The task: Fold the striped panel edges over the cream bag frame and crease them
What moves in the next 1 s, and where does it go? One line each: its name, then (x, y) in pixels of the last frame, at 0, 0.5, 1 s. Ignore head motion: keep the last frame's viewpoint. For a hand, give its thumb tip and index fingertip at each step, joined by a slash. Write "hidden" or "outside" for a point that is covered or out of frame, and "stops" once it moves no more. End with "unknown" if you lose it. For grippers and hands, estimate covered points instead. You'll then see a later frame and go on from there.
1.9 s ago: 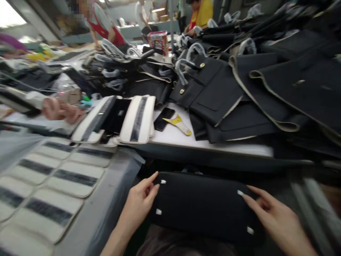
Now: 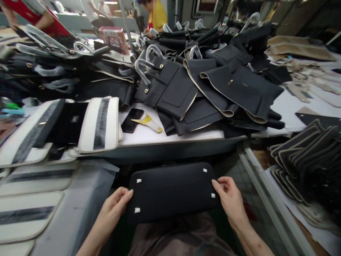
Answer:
black bag with white-wrapped base studs: (173, 191) (150, 213) (164, 210)
left hand: (133, 190)/(128, 201) (100, 211)/(99, 217) (118, 204)/(114, 196)
right hand: (215, 180)/(218, 181) (147, 227)/(147, 196) (122, 223)/(125, 191)

